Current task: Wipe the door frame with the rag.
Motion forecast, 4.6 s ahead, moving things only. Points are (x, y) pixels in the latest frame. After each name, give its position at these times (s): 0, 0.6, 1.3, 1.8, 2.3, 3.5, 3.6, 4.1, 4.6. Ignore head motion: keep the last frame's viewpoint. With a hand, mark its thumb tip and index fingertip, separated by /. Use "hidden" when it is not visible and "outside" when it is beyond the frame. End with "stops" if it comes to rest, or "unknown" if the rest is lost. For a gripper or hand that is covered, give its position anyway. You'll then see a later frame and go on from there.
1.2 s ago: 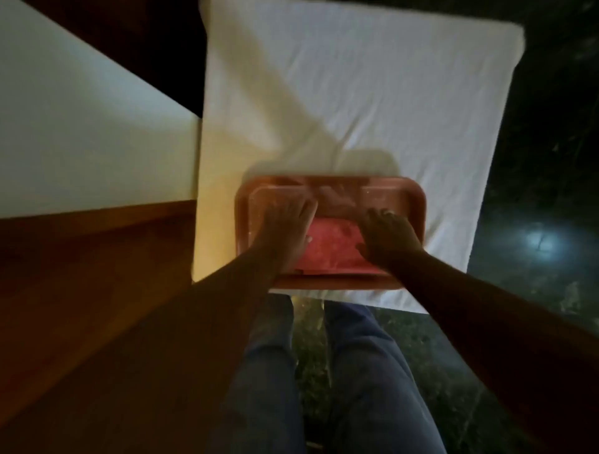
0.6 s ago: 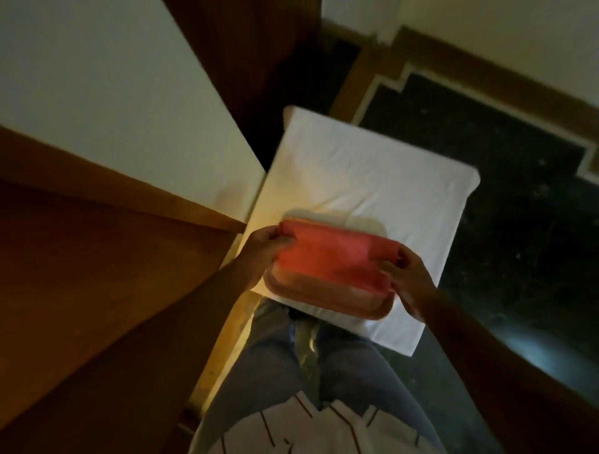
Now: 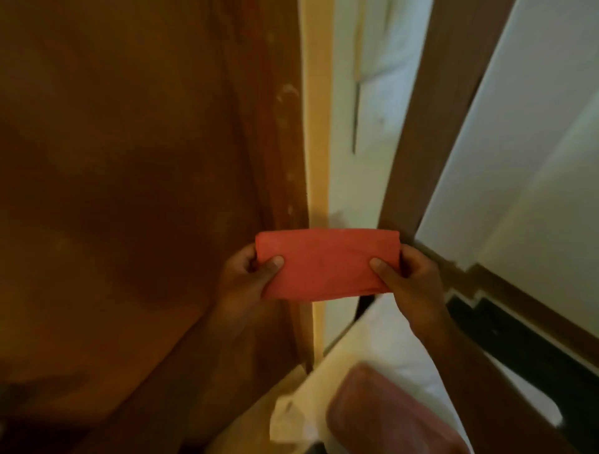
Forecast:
red cloth rag: (328, 264) (254, 129) (288, 239) (280, 188) outside hidden hidden hidden hidden
left hand: (282, 260)/(279, 247) (168, 136)/(153, 88) (194, 131)/(154, 73) (194, 127)/(152, 67) unknown
right hand: (371, 260)/(379, 250) (237, 134)/(287, 88) (274, 246)/(290, 219) (267, 210)/(282, 175) outside unknown

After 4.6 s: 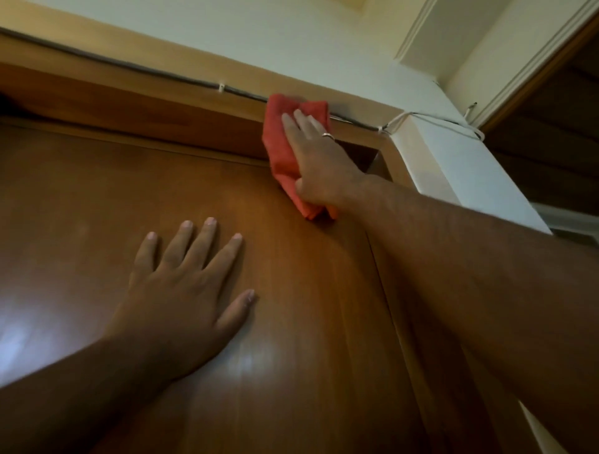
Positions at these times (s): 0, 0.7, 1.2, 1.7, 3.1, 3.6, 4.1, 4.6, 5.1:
red cloth rag: (295, 154) (148, 134) (216, 167) (107, 113) hidden (204, 134) (397, 200) outside outside
left hand: (252, 287)/(237, 229) (40, 270)/(14, 196) (30, 267)/(9, 193) (25, 268)/(5, 191) (31, 267)/outside (31, 267)/(3, 195) (166, 353)/(142, 276) outside outside
right hand: (288, 185)/(288, 117) (80, 132)/(101, 77) (193, 162)/(176, 100) (51, 99)/(43, 39) unknown

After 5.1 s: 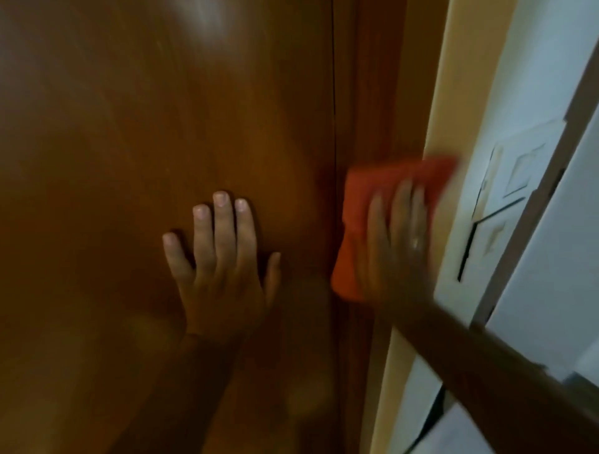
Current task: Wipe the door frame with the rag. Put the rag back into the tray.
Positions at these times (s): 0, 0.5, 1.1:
red cloth rag: (386, 225) (371, 352) outside
left hand: (270, 248)/(232, 199) (271, 256)/(231, 207) outside
right hand: (353, 255)/(374, 219) (357, 371)/(369, 324) outside/(477, 452)

